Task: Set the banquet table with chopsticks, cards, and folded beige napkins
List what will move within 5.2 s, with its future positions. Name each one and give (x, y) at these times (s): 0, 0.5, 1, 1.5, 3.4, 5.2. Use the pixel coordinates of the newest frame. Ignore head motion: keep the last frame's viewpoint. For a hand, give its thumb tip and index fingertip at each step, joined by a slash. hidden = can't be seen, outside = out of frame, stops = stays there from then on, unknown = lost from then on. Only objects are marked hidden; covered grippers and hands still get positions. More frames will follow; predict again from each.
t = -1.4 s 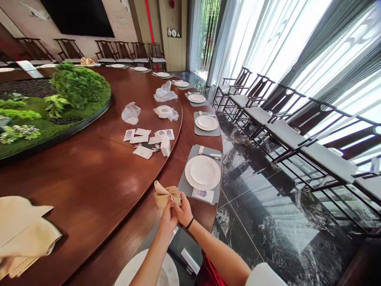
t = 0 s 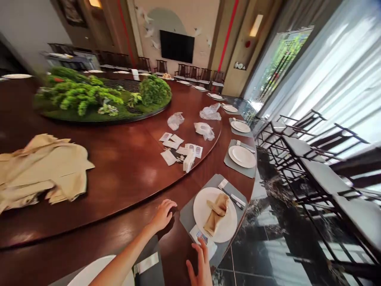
beige cloth napkin: hidden hidden outside outside (71, 145) (98, 191)
left hand: (170, 214)/(177, 207) (62, 205)/(58, 205) outside outside outside (45, 229)/(48, 223)
right hand: (192, 260)/(192, 245) (101, 270)/(94, 258) (11, 278)/(23, 251) outside unknown

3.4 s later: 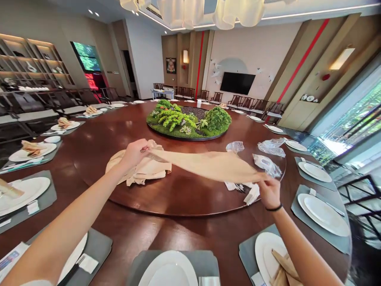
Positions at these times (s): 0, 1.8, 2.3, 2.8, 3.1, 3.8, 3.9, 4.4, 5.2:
beige cloth napkin: (208, 165) (179, 193) (180, 193) (177, 201) (180, 191) (180, 196) (180, 196) (182, 193) (181, 204)
left hand: (150, 151)/(150, 152) (152, 207)/(152, 203) (139, 209)/(145, 210) (130, 218)/(129, 222) (163, 184)/(163, 186) (179, 174)/(180, 171) (181, 174)/(182, 170) (182, 177)/(185, 173) (163, 209)/(173, 206)

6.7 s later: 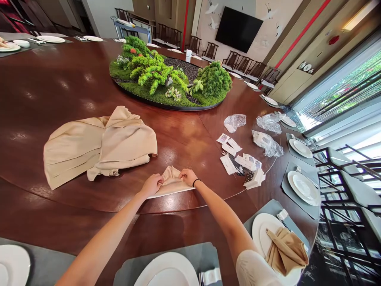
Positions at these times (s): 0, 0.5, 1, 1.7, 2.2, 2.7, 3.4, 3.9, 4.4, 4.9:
beige cloth napkin: (171, 182) (173, 181) (168, 182) (168, 186) (171, 193) (167, 191) (163, 193) stops
left hand: (159, 183)/(162, 184) (167, 188)/(170, 183) (177, 188)/(179, 186) (165, 194)/(166, 194) (155, 209)/(162, 202) (158, 209)/(164, 201) (156, 200)/(160, 197) (157, 202)/(159, 203) (157, 197)/(155, 200) (158, 197)/(155, 198)
right hand: (184, 177)/(179, 179) (184, 179)/(181, 182) (191, 179)/(188, 178) (176, 189)/(176, 188) unknown

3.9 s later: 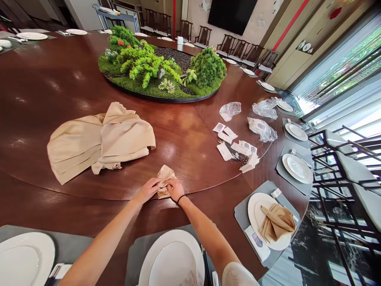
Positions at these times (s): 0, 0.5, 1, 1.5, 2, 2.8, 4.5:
left hand: (160, 188)/(162, 189) (159, 184)/(158, 187) (160, 184)/(158, 186) (160, 184)/(159, 186) (167, 189)/(166, 187) (171, 191)/(170, 189) unknown
right hand: (169, 185)/(165, 184) (168, 189)/(165, 187) (169, 189)/(166, 186) (169, 189)/(168, 187) (170, 190)/(174, 184) (174, 190)/(173, 187) unknown

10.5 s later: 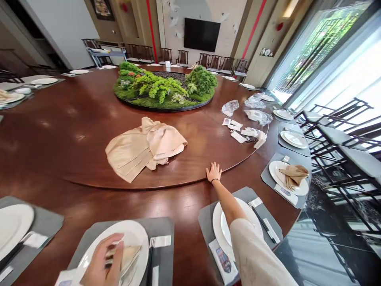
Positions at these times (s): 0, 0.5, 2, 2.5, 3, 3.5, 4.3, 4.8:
beige cloth napkin: (124, 261) hidden outside outside outside outside outside hidden
beige cloth napkin: hidden (150, 151) outside outside hidden hidden outside (259, 159)
left hand: (135, 232)/(134, 225) (165, 153)/(163, 155) outside outside unknown

